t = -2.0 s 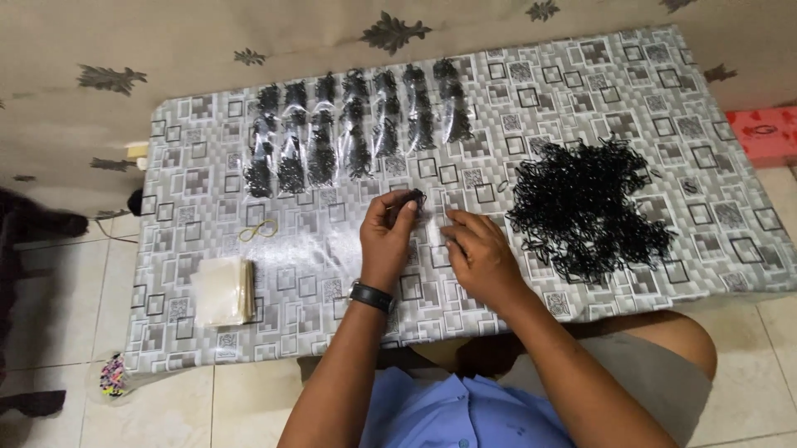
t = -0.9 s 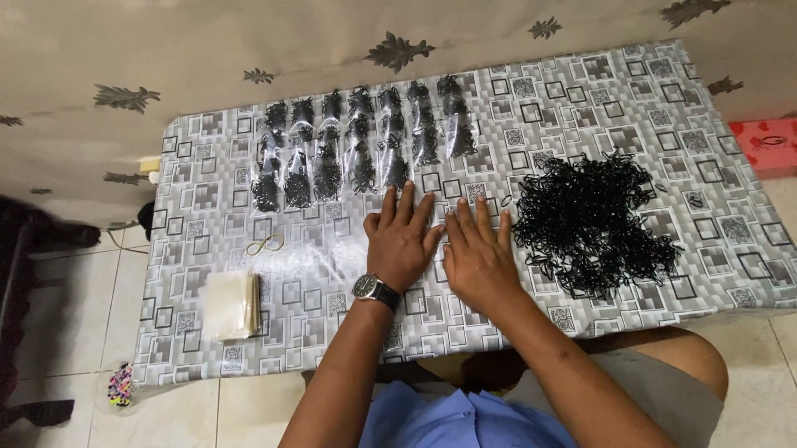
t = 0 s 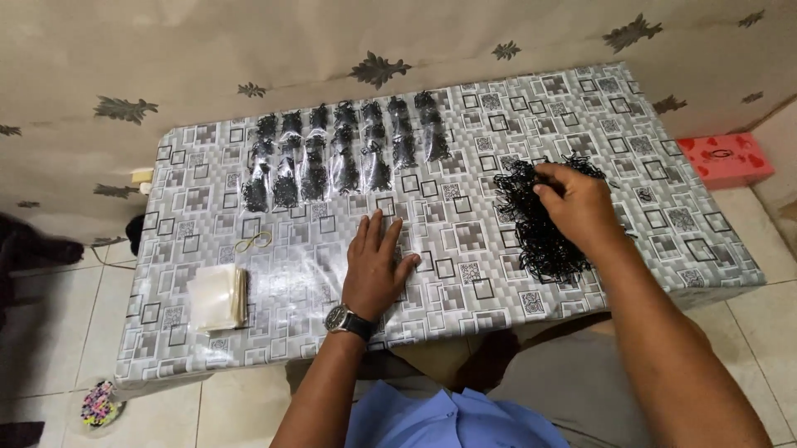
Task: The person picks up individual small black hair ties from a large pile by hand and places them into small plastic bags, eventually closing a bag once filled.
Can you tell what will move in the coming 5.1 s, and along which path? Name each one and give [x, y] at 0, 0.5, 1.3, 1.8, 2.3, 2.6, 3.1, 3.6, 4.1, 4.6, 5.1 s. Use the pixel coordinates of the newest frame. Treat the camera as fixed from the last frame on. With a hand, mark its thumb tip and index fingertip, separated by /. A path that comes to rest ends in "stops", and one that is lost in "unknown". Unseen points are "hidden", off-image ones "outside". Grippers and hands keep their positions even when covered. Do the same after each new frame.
pile of black hair ties: [554, 215] [549, 214] [541, 212] [541, 216] [538, 216] [543, 215] [540, 209] [536, 216] [532, 213] [538, 216] [539, 215]
right hand: [539, 202]/[535, 181] [540, 219]/[534, 205] [551, 195]/[549, 181] [557, 242]/[596, 218] [573, 228]/[585, 213] [569, 265]/[608, 238] [545, 238]/[550, 221] [553, 210]/[555, 198] [555, 192]/[559, 181] [529, 191]/[532, 178] [555, 173]/[558, 169]

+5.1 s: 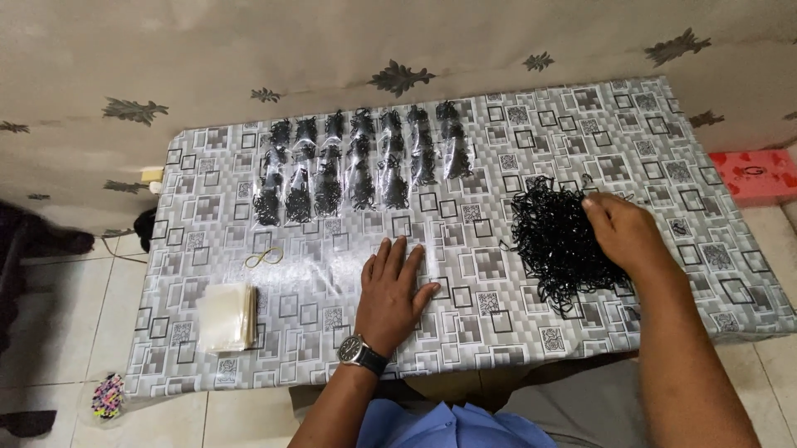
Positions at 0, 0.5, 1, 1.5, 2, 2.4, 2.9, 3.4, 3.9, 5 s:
right hand: [587, 202]/[589, 194] [643, 215]/[633, 197] [609, 221]/[618, 204] [559, 196]/[567, 192] [584, 209]/[585, 199] [567, 243]/[592, 218] [601, 223]/[600, 208] [590, 235]/[607, 219] [606, 233]/[606, 215] [577, 209]/[581, 199]

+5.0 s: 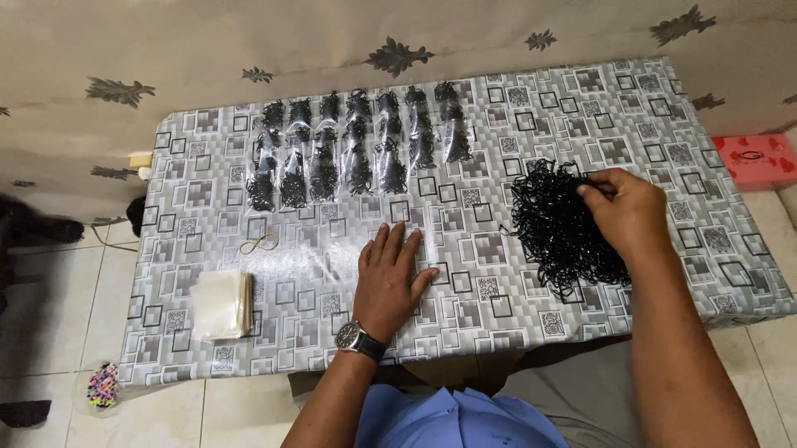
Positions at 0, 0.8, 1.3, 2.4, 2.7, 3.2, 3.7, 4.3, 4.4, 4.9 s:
small clear plastic bag: hidden hidden hidden hidden hidden [222, 298] [220, 310] [441, 278] [447, 275] [470, 265]
pile of black hair ties: [564, 228] [563, 228] [568, 225] [565, 226] [570, 228] [581, 223] stops
left hand: [434, 270]/[419, 233] [433, 269]/[418, 233] [433, 270]/[417, 233] [430, 271]/[417, 233] [322, 292]/[301, 272] [233, 314]/[229, 306] [200, 316]/[199, 304] [437, 274]/[435, 268] [442, 271]/[442, 264] [469, 267]/[465, 254]
right hand: [582, 192]/[586, 182] [578, 209]/[577, 193] [611, 240]/[611, 228] [595, 189]/[595, 182] [595, 203]/[601, 189] [559, 265]/[552, 252] [495, 266]/[493, 231] [449, 275]/[448, 271] [454, 269]/[451, 271] [479, 259]/[472, 249]

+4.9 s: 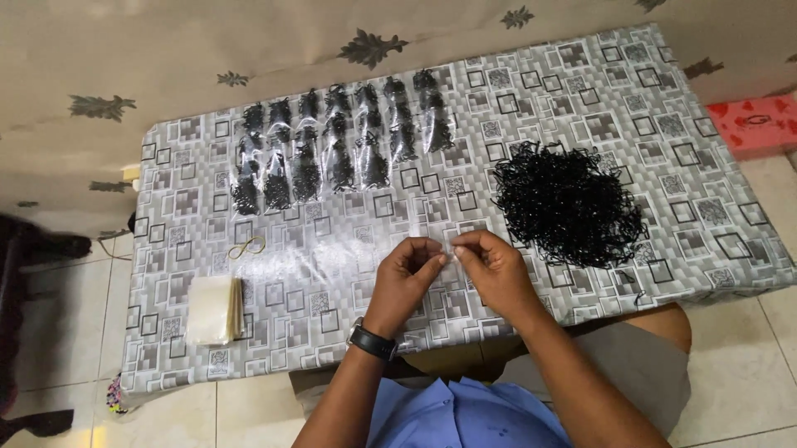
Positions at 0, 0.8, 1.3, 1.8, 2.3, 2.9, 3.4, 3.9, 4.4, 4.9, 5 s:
left hand: [447, 258]/[443, 245] [450, 251]/[440, 228] [448, 253]/[441, 236] [450, 262]/[441, 237] [460, 273]/[449, 227] [467, 272]/[470, 231] [461, 256]/[447, 218] [470, 252]/[451, 212] stops
right hand: [458, 249]/[450, 240] [464, 254]/[459, 267] [460, 258]/[463, 249] [464, 259]/[463, 253] [472, 258]/[448, 251] [470, 269]/[456, 246] [510, 235]/[509, 214] [526, 211]/[526, 208] [481, 229]/[471, 221] [520, 213]/[514, 200] [533, 215]/[543, 192]

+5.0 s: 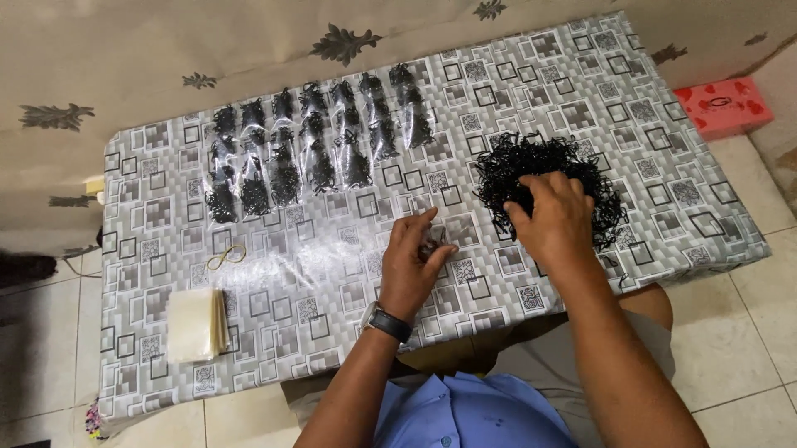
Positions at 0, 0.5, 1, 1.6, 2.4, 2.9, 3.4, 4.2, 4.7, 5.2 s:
right hand: [514, 206]/[522, 183] [521, 201]/[520, 193] [470, 220]/[463, 216] [495, 202]/[493, 188] [474, 217]/[465, 210] [465, 221]/[462, 217] [496, 198]/[494, 187] [461, 216]/[456, 209] [458, 223]/[454, 214] [459, 238]/[446, 230]

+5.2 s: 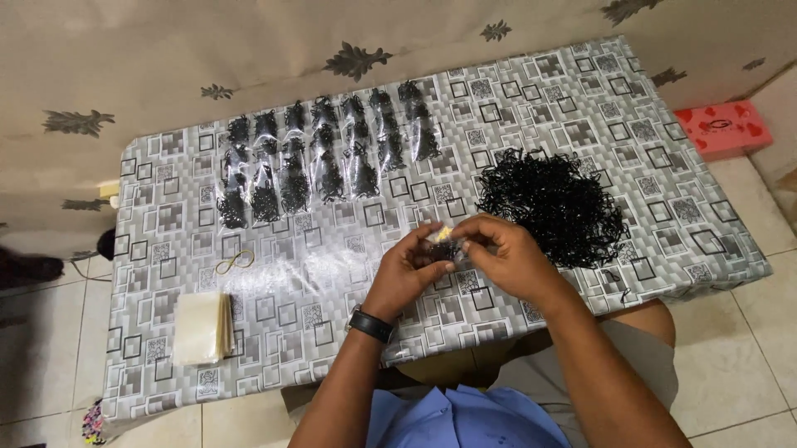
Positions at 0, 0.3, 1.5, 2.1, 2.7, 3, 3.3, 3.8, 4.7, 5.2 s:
left hand: [453, 268]/[438, 222] [450, 261]/[443, 235] [462, 267]/[456, 231] [463, 267]/[454, 232] [462, 268]/[457, 237] [461, 267]/[456, 236] [455, 264]/[448, 230] [460, 269]/[454, 238] stops
right hand: [465, 248]/[452, 240] [511, 232]/[508, 221] [485, 223]/[465, 213] [511, 231]/[512, 199] [494, 229]/[493, 204] [475, 232]/[466, 210] [517, 227]/[520, 201] [510, 225]/[509, 209] [469, 234]/[457, 212] [473, 234]/[458, 212]

